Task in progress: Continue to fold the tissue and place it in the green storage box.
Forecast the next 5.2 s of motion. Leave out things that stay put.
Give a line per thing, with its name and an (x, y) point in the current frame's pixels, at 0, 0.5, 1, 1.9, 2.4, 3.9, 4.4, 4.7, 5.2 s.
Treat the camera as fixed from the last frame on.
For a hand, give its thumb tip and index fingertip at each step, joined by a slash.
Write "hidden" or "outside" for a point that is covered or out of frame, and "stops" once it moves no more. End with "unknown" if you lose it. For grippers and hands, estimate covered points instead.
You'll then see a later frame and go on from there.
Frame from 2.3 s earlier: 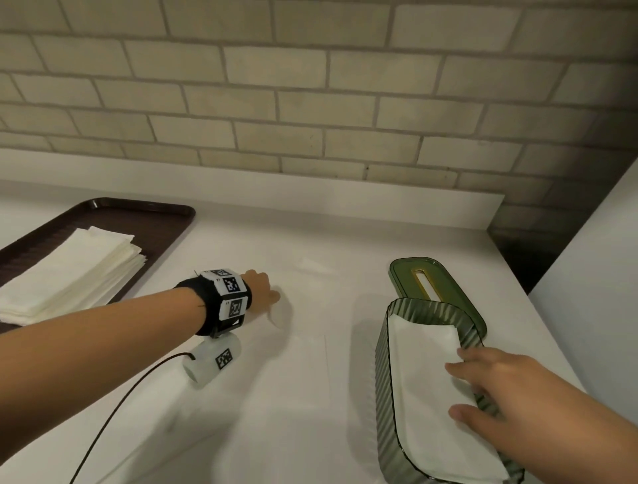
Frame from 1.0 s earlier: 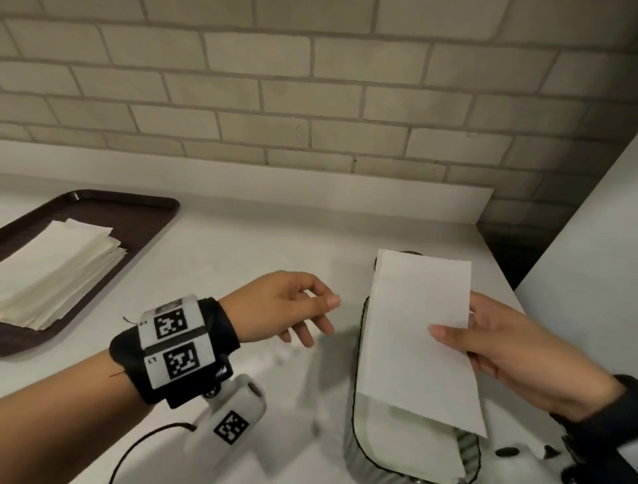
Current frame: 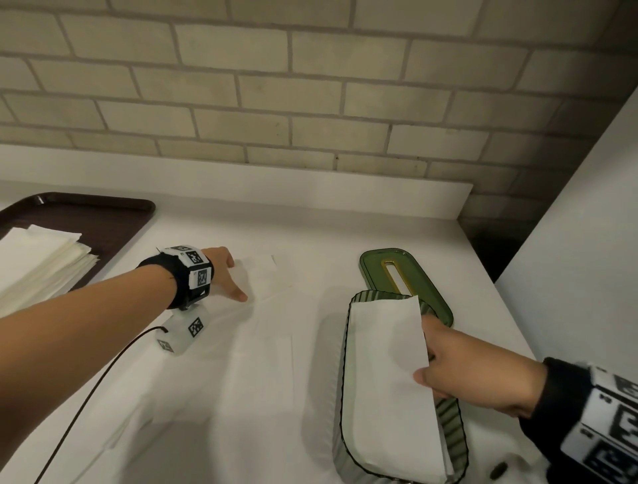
white folded tissue: (255, 279) (245, 283) (252, 262) (410, 350) (404, 371) (319, 458) (319, 458) (319, 458) hidden
white folded tissue: hidden hidden hidden hidden (241, 308) (324, 287) (410, 358) (406, 363) (390, 386)
left hand: (249, 303)/(229, 267) (239, 275)/(237, 258) (234, 233)/(232, 236) (270, 280)/(272, 283) (204, 334)/(226, 305) (311, 230)/(321, 236) (259, 256)/(264, 256) (181, 275)/(187, 259) (162, 333)/(187, 302)
right hand: (412, 371)/(407, 349) (410, 343)/(400, 307) (414, 323)/(404, 303) (416, 332)/(403, 297) (413, 362)/(397, 305) (334, 314)/(324, 304) (418, 346)/(407, 326) (419, 358)/(413, 335) (393, 394)/(417, 320)

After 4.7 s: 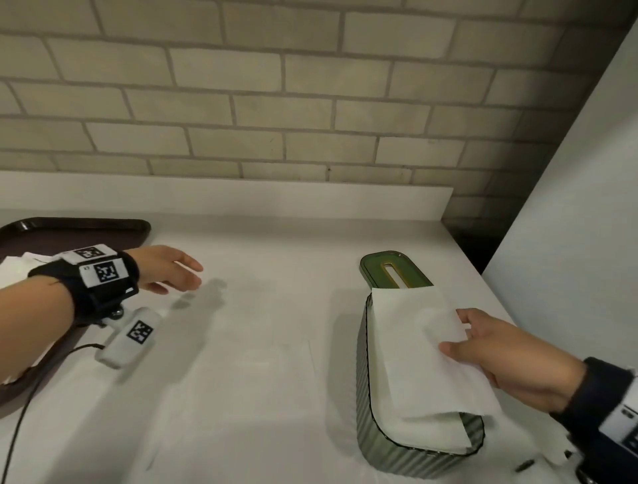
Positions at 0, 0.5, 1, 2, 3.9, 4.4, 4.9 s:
white folded tissue: (429, 351) (417, 374) (412, 377) stops
left hand: (197, 291)/(199, 275) (180, 351)/(200, 318) (180, 353)/(194, 329) (404, 362)/(394, 332) (420, 432)/(358, 419) unknown
right hand: (438, 346)/(429, 327) (418, 382)/(428, 313) (422, 386)/(413, 322) (422, 413)/(401, 336) (462, 398)/(468, 407) (440, 418)/(411, 336) (426, 408)/(404, 328)

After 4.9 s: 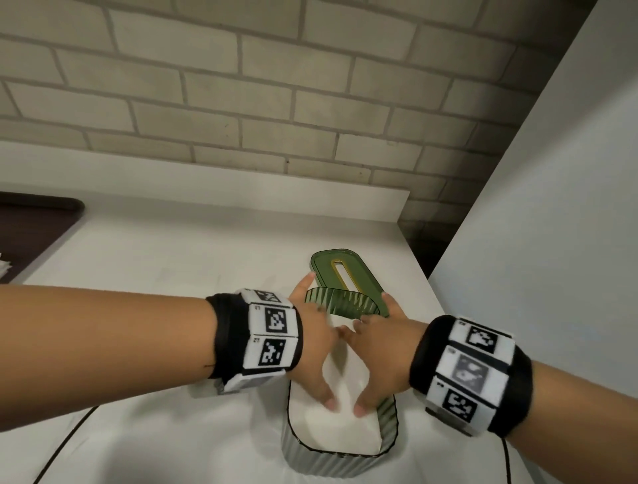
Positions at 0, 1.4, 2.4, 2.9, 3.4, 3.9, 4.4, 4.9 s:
white folded tissue: hidden outside (11, 412) outside (19, 308) (157, 236) (291, 276) (331, 343)
white folded tissue: hidden (152, 314) (189, 320) (182, 318) (183, 323) (183, 368) (285, 474) (531, 448)
left hand: (339, 355)/(321, 292) outside/(8, 374) (1, 441)/outside outside outside (137, 227)/(149, 227) (293, 235)/(295, 244) (369, 283)/(377, 295)
right hand: (349, 408)/(340, 327) (147, 325)/(185, 306) (202, 305)/(225, 296) (206, 291)/(211, 300) (207, 298)/(211, 309) (230, 306)/(178, 297) (308, 481)/(332, 444) outside

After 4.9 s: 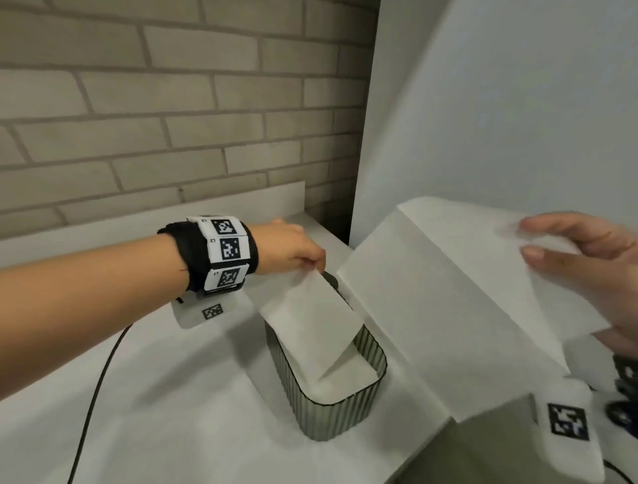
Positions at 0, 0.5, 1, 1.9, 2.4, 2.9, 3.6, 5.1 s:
white folded tissue: (309, 319) (328, 351) (330, 351) (338, 345) (338, 345) (338, 345) hidden hidden
white folded tissue: (464, 299) (454, 246) (439, 229) (372, 213) (325, 233) (308, 288) (328, 347) (319, 352)
left hand: (315, 261)/(324, 269) (338, 300)/(343, 309) (337, 318)/(343, 313) (381, 279)/(345, 253) (296, 215)/(293, 206) (283, 258)/(268, 230) (291, 305)/(282, 284) (299, 337)/(282, 311)
right hand: (528, 255)/(523, 235) (496, 220)/(486, 199) (448, 218)/(439, 200) (379, 203)/(370, 179) (333, 231)/(322, 205) (320, 259)/(314, 226) (328, 311)/(308, 262) (358, 368)/(291, 309)

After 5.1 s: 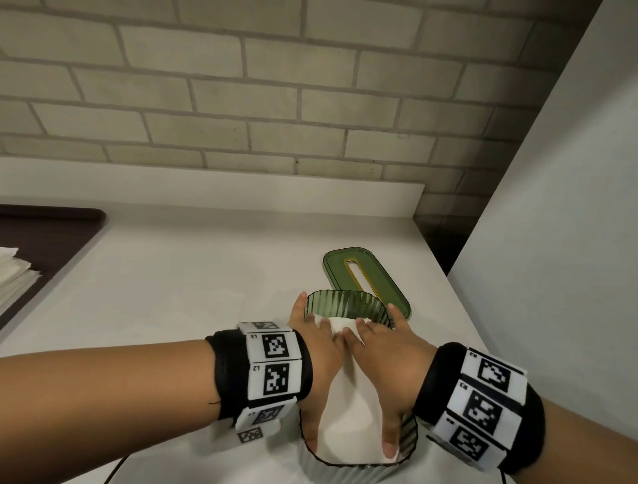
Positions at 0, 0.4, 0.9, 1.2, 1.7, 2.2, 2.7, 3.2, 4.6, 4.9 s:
white folded tissue: hidden hidden hidden (193, 375) (193, 375) (179, 368) (214, 318) (349, 347) (325, 382) (316, 384)
white folded tissue: hidden hidden (174, 363) (174, 363) (164, 354) (153, 356) (143, 355) (151, 348) (129, 376) (129, 376)
left hand: (336, 351)/(334, 315) (308, 346)/(313, 290) (146, 371)/(152, 315) (127, 372)/(138, 315) (130, 356)/(131, 319) (130, 344)/(104, 339) (126, 335)/(94, 337) (109, 305)/(84, 316) (236, 331)/(242, 304) (187, 370)/(220, 309)
right hand: (384, 422)/(341, 318) (330, 404)/(320, 308) (174, 409)/(186, 364) (155, 411)/(176, 353) (180, 407)/(202, 348) (193, 366)/(198, 358) (252, 292)/(244, 294) (386, 335)/(387, 304) (367, 358)/(373, 310) (350, 379)/(350, 320)

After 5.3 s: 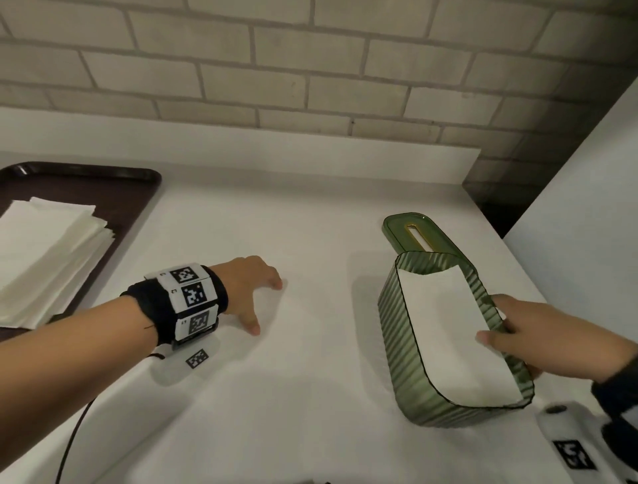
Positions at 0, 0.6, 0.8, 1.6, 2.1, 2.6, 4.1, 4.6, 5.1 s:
green ribbed storage box: (451, 339) (423, 332) (393, 326) (348, 301) stops
white folded tissue: (274, 324) (274, 324) (274, 324) (264, 261) (364, 269) (352, 287) (308, 288) stops
white folded tissue: hidden hidden hidden hidden hidden hidden (197, 341) (195, 335) (212, 312)
left hand: (261, 331)/(281, 282) (239, 334)/(251, 293) (234, 329)/(245, 297) (224, 256)/(237, 255) (306, 214)/(302, 223) (296, 284)/(300, 250) (189, 349)/(181, 294) (185, 351)/(172, 304) (173, 306)/(164, 301)
right hand: (474, 333)/(479, 317) (446, 303)/(444, 297) (415, 297)/(419, 298) (339, 202)/(333, 215) (395, 261)/(398, 237) (381, 282)/(373, 259) (231, 357)/(213, 331) (236, 425)/(248, 348) (243, 287)/(226, 295)

